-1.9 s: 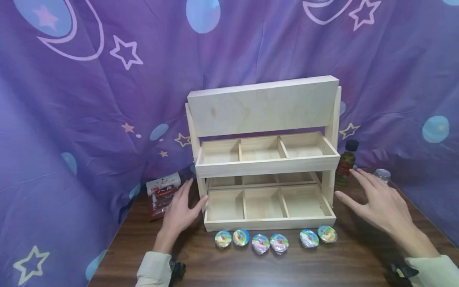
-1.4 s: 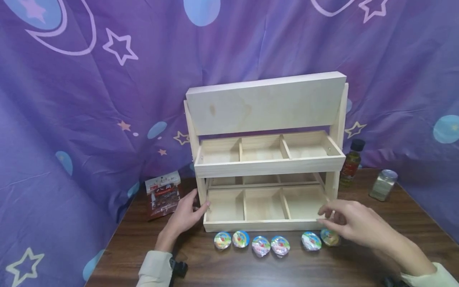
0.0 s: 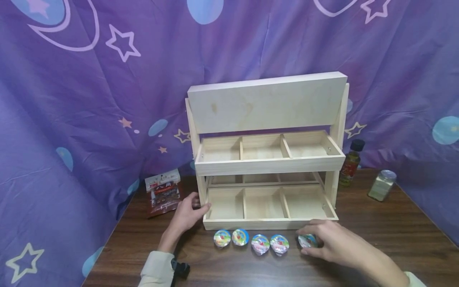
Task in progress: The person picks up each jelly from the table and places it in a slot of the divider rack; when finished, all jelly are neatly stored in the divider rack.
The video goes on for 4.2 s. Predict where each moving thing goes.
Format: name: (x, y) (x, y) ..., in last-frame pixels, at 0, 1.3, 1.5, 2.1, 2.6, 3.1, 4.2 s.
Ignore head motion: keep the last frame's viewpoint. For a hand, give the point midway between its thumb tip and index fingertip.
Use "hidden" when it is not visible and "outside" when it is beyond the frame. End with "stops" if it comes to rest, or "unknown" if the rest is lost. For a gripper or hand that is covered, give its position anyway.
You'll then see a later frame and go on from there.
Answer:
white jelly cup with blue lid: (308, 242) (295, 202) (294, 205) stops
right hand: (302, 240) (295, 199) (294, 203) (295, 203) (295, 204) (294, 203) (326, 225)

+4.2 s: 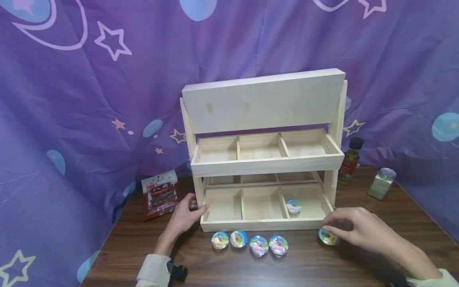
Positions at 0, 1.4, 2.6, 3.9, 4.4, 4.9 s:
yellow jelly cup: (328, 236) (325, 239) (319, 211) (312, 206) stops
right hand: (325, 226) (324, 238) (317, 210) (309, 207) stops

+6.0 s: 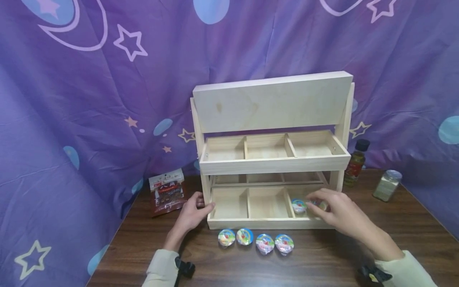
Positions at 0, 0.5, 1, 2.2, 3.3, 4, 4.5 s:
pink jelly cup: (284, 244) (284, 244) (284, 244) (284, 241) (285, 213) (281, 206) (280, 207)
right hand: (310, 202) (293, 227) (284, 240) (285, 240) (288, 212) (283, 204) (281, 205)

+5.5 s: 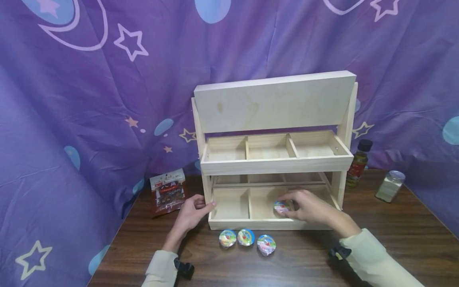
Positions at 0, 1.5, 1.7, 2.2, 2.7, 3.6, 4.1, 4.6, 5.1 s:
pink jelly cup: (266, 244) (266, 244) (266, 245) (266, 245) (266, 244) (266, 243) (268, 221) (265, 205) (262, 208)
right hand: (285, 206) (269, 235) (267, 239) (266, 243) (265, 243) (265, 241) (268, 220) (265, 205) (263, 207)

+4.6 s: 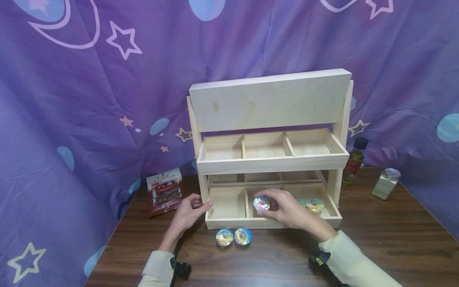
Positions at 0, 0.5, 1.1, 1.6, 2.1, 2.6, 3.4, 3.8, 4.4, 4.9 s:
right hand: (262, 204) (260, 206) (265, 205) (265, 205) (267, 206) (266, 207) (247, 229) (246, 238) (246, 246) (249, 245)

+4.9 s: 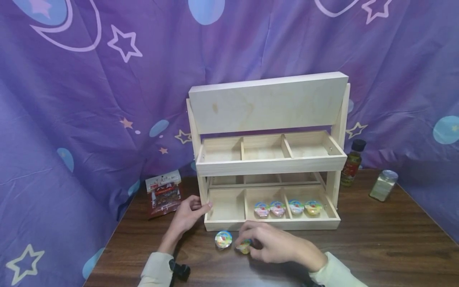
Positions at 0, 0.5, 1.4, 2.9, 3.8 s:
yellow jelly cup with blue lid: (244, 246) (245, 249) (244, 246) (240, 212) (236, 208)
right hand: (248, 246) (251, 249) (249, 247) (239, 214) (237, 208)

